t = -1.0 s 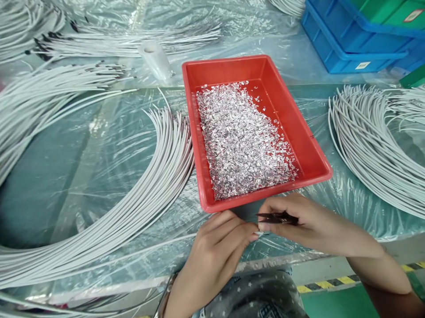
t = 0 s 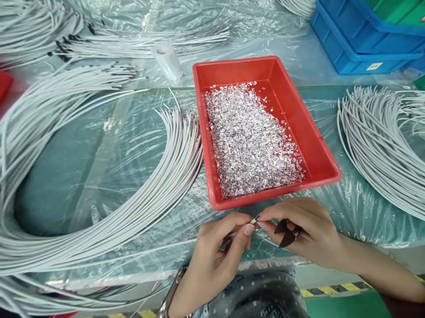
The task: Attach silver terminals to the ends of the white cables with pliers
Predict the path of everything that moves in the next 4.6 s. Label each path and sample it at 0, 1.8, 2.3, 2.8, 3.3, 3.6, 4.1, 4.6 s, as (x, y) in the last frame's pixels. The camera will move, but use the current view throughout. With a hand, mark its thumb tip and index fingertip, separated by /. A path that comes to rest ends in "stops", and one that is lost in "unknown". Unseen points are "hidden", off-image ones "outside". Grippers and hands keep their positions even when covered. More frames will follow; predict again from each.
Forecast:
dark metal pliers: (288, 233) hidden hidden (309, 180) (310, 203) (288, 217) (283, 216) (280, 219)
white cable: hidden hidden hidden outside (111, 269) (112, 264) (129, 251) (125, 255)
left hand: (249, 226)/(255, 234) (191, 282)/(199, 273) (147, 241)/(143, 247) (157, 212)/(166, 215) (250, 212)/(260, 211) (238, 218)/(254, 220) (245, 224)/(250, 223) (237, 217)/(248, 229)

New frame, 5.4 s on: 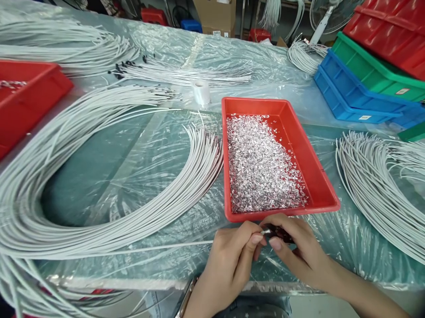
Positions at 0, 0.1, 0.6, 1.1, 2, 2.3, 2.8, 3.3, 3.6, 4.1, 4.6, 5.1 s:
dark metal pliers: (278, 232) (277, 233) (281, 238) (283, 241) (300, 256) (295, 256) (290, 244) (289, 240) (289, 236) (291, 233) (293, 231) (302, 245)
white cable: (163, 246) (164, 247) (167, 245) (169, 243) (171, 244) (172, 244) (176, 244) (179, 242) (179, 243) (181, 241) (182, 241) (175, 247)
left hand: (258, 234)/(263, 253) (259, 236)/(263, 253) (261, 239)/(265, 251) (262, 243)/(269, 249) (263, 239)/(264, 259) (265, 238)/(259, 260) (266, 238)/(271, 244) (266, 240)/(271, 246) (265, 239)/(269, 246) (264, 246)/(268, 251) (263, 247)/(269, 252) (255, 234)/(261, 247)
right hand: (267, 239)/(262, 234) (267, 240)/(262, 238) (269, 244)/(259, 238) (272, 247)/(262, 234) (283, 240)/(272, 235) (287, 241)/(272, 237) (283, 239)/(276, 238) (284, 241)/(275, 239) (280, 239)/(277, 240) (272, 236)/(281, 243) (273, 236)/(274, 242) (271, 237)/(270, 233)

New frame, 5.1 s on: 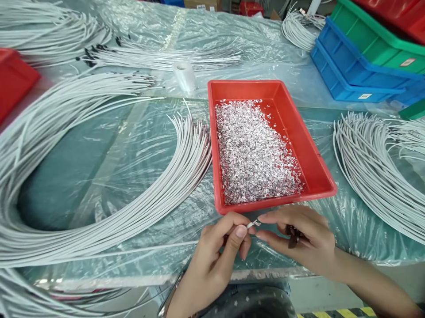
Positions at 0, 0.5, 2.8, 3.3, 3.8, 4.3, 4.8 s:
dark metal pliers: (294, 236) (290, 239) hidden hidden hidden (312, 197) (288, 227)
white cable: hidden hidden hidden hidden (75, 271) (51, 294) (138, 254)
left hand: (245, 226)/(253, 240) (248, 229)/(253, 243) (156, 292)/(162, 282) (94, 265)/(87, 258) (189, 235)/(183, 239) (198, 233)/(207, 246) (250, 225)/(254, 234)

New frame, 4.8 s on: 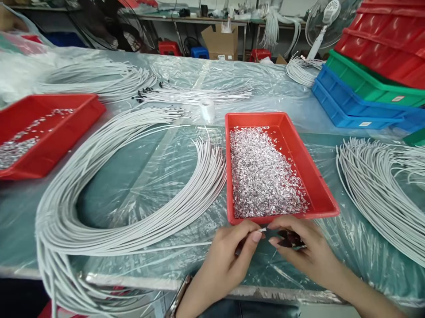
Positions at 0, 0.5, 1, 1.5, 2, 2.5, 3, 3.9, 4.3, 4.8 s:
dark metal pliers: (290, 238) (274, 235) (272, 235) (273, 239) (273, 243) (294, 246) (291, 257) (292, 241) stops
white cable: (171, 247) (176, 244) (177, 244) (179, 241) (180, 240) (182, 238) (182, 238) (186, 240) (188, 239) (190, 238)
left hand: (257, 233)/(261, 243) (256, 235)/(258, 250) (257, 238)/(261, 248) (257, 240)/(264, 242) (254, 247)/(263, 251) (256, 246)/(259, 258) (261, 251)/(261, 264) (267, 250)/(267, 254) (266, 253)/(267, 254) (265, 258)/(270, 252)
right hand: (272, 237)/(272, 234) (264, 241)/(260, 236) (263, 239)/(259, 234) (265, 243)/(259, 238) (266, 249)/(256, 240) (273, 250)/(267, 231) (275, 248)/(269, 247) (272, 243)/(279, 252) (271, 248)/(278, 252) (271, 253)/(279, 255)

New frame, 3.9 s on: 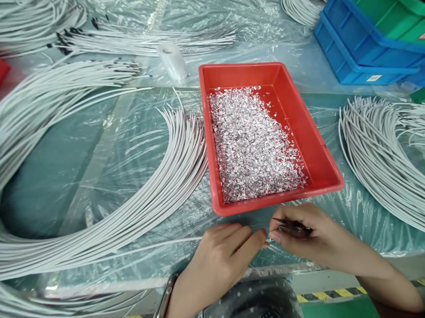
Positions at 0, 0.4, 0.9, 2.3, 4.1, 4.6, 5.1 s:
white cable: (155, 246) (157, 245) (159, 244) (166, 241) hidden hidden hidden
left hand: (264, 241)/(263, 243) (263, 244)/(263, 244) (261, 249)/(267, 243) (254, 250)/(268, 243) (169, 299)/(179, 282) (108, 256)/(108, 254) (86, 276)/(114, 251)
right hand: (270, 232)/(278, 241) (268, 239)/(277, 242) (269, 246)/(278, 247) (270, 236)/(278, 246) unknown

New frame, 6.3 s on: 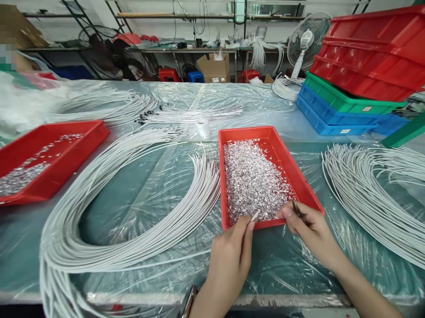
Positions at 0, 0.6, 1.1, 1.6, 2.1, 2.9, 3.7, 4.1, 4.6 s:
dark metal pliers: (299, 213) (285, 233) (277, 235) (272, 232) (271, 235) (271, 237) (288, 249) (287, 239) (285, 235)
white cable: (169, 261) (175, 252) (180, 250) (183, 247) (186, 244) (190, 243) (190, 245) (191, 247) (193, 248)
left hand: (252, 225)/(258, 222) (255, 237)/(264, 230) (253, 236)/(260, 236) (254, 237)/(260, 244) (255, 239)/(264, 241) (251, 244)/(261, 242) (256, 244)/(260, 254) (257, 246)/(265, 246) (260, 241)/(265, 243)
right hand: (284, 209)/(284, 223) (266, 232)/(264, 235) (263, 245)/(259, 236) (262, 238)/(260, 237) (262, 240)/(259, 240) (262, 241)/(260, 244) (274, 244)/(264, 240) (275, 244)/(271, 242) (274, 239)/(273, 240)

